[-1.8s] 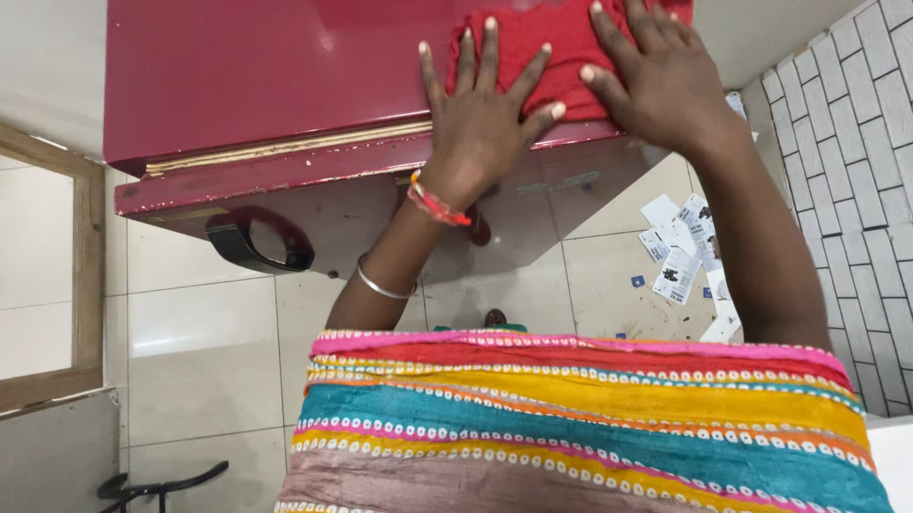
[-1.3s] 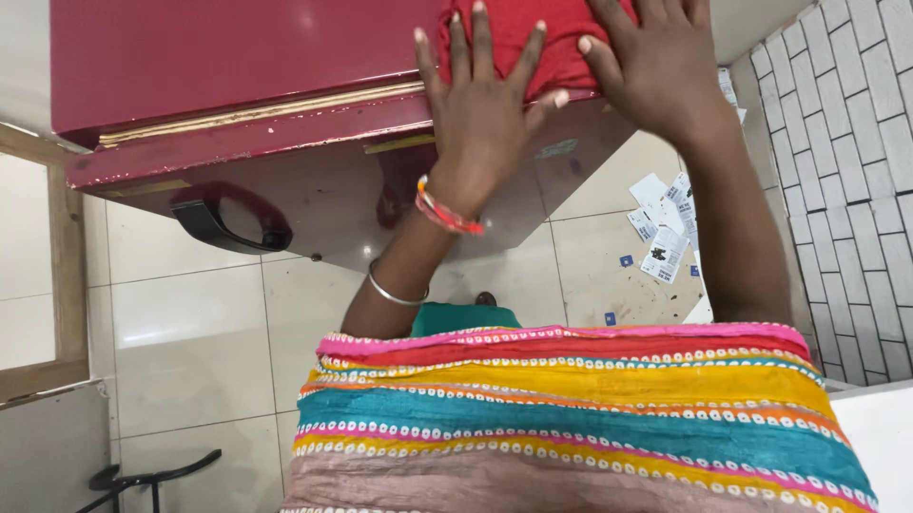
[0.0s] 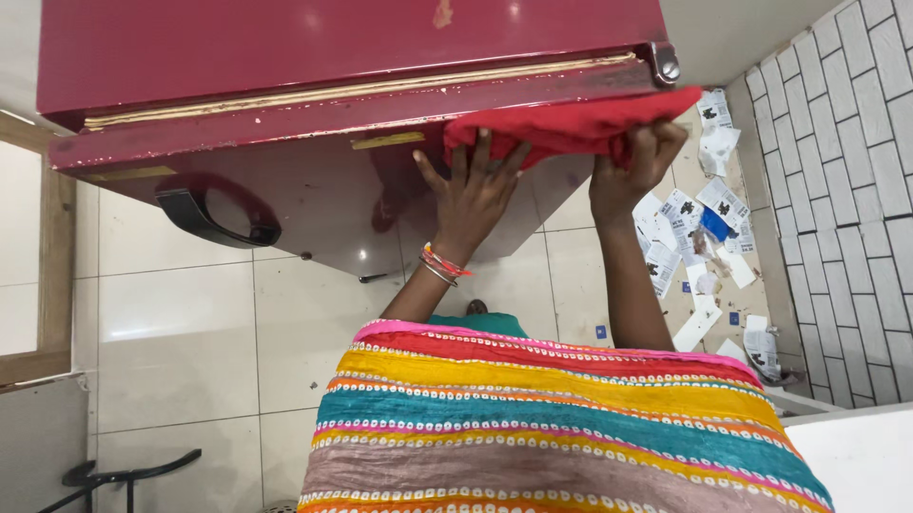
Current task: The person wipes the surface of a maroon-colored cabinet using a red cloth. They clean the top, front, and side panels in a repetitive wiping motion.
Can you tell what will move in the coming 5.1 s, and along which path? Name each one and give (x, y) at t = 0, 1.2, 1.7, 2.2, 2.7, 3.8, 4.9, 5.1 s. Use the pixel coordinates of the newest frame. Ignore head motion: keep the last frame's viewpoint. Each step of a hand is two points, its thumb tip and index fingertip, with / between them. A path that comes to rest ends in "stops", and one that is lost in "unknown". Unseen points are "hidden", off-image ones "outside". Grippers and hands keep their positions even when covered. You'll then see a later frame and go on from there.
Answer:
red cloth: (571, 127) (400, 199) (335, 171) (288, 179) (156, 203) (359, 224) (491, 242) (488, 246)
left hand: (516, 174)/(523, 145) (388, 231)/(374, 204) (333, 220)/(312, 191) (284, 222)/(256, 192) (181, 239)/(140, 213) (342, 265)/(336, 234) (446, 279)/(460, 252) (453, 285)/(465, 255)
right hand: (604, 133)/(620, 129) (435, 203)/(431, 191) (375, 183)/(362, 174) (339, 197)/(322, 180) (213, 229)/(167, 204) (387, 241)/(391, 227) (534, 236)/(540, 233) (528, 240)/(531, 232)

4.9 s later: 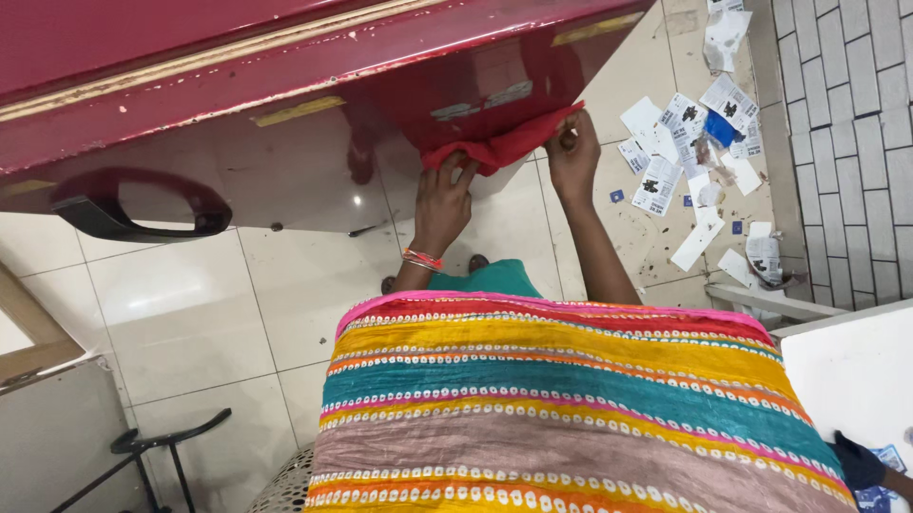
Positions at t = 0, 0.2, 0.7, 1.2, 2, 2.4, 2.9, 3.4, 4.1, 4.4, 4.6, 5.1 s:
red cloth: (505, 145) (499, 155) (530, 66) (493, 148) (500, 105) (489, 135) (455, 72) (436, 146) (344, 159) (334, 189) (307, 186) (323, 187)
left hand: (461, 192)/(473, 160) (467, 200)/(477, 166) (493, 123)/(516, 90) (472, 179)/(479, 158) (458, 143)/(464, 119) (460, 176)/(464, 143) (421, 111)/(410, 97) (412, 172)/(407, 152) (329, 182)/(315, 166) (331, 207)/(305, 195) (295, 206)/(268, 194) (290, 195)/(280, 190)
right hand: (550, 133)/(557, 128) (540, 145)/(542, 135) (604, 19)/(611, 8) (535, 135)/(533, 126) (536, 110)/(548, 100) (520, 134)/(530, 130) (523, 63)/(535, 55) (484, 138)/(487, 133) (401, 147)/(403, 143) (380, 183)/(376, 171) (359, 199)/(350, 177) (362, 205)/(359, 176)

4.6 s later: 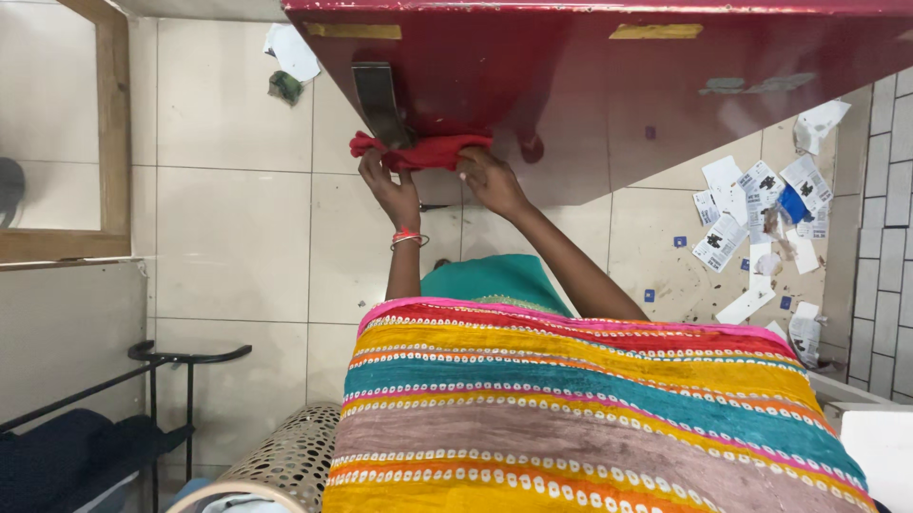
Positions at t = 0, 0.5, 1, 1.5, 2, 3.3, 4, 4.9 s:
red cloth: (424, 151) (436, 156) (382, 132) (405, 158) (474, 159) (524, 90) (532, 137) (607, 132)
left hand: (405, 167)/(386, 149) (402, 156)/(395, 149) (358, 116)/(343, 103) (374, 130)/(366, 118) (438, 164)/(436, 161) (515, 140)/(512, 106) (500, 164)/(514, 143) (582, 158)/(589, 146)
right hand: (469, 176)/(467, 153) (466, 183)/(472, 155) (406, 185)/(414, 145) (418, 181)/(427, 145) (465, 178)/(495, 147) (555, 113)/(573, 97) (555, 149)/(563, 137) (631, 140)/(646, 139)

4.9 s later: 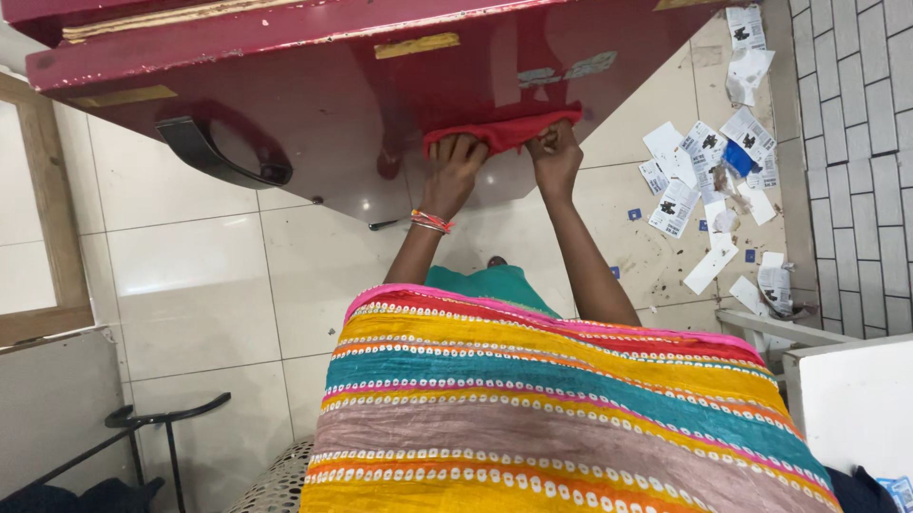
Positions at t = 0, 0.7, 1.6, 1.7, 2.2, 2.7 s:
red cloth: (502, 131) (599, 80) (559, 152) (566, 145) (520, 183) (501, 195)
left hand: (483, 160)/(486, 148) (519, 135)/(529, 119) (540, 188)/(527, 128) (543, 196)/(542, 149) (519, 198)/(521, 160) (495, 195)/(501, 179)
right hand: (528, 135)/(542, 132) (636, 67)/(696, 35) (593, 139)/(621, 79) (592, 132)/(623, 70) (537, 183)/(540, 153) (532, 205)/(531, 192)

